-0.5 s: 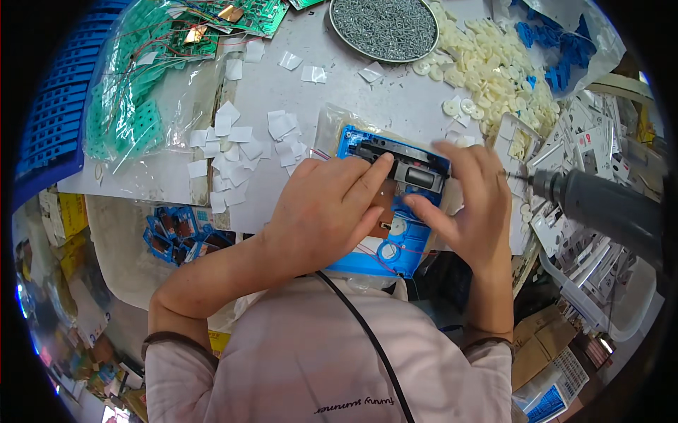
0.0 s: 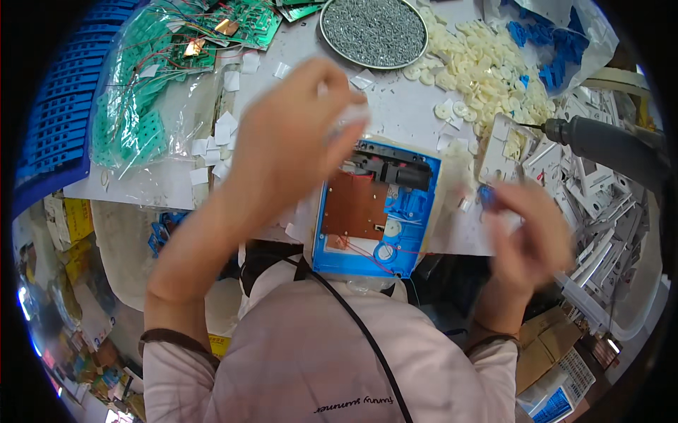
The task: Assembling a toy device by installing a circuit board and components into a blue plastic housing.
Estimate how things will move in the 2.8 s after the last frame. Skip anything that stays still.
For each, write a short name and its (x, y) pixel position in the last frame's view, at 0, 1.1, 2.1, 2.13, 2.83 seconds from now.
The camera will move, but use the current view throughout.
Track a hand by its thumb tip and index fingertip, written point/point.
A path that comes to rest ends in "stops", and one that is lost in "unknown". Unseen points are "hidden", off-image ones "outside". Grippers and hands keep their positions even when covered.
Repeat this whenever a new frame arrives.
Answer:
blue plastic toy housing: (375, 209) (382, 210) (379, 217) (382, 215) (169, 241)
gray electric screwdriver: (609, 145) (574, 275) (570, 199) (595, 207) (607, 181)
left hand: (362, 125)/(364, 98) (408, 210)/(420, 201) (393, 204)/(399, 182) (389, 206)/(395, 183) (161, 254)/(151, 229)
right hand: (500, 218)/(512, 190) (563, 324)/(610, 239) (512, 199)/(529, 118) (556, 227)/(565, 115) (530, 37)/(532, 36)

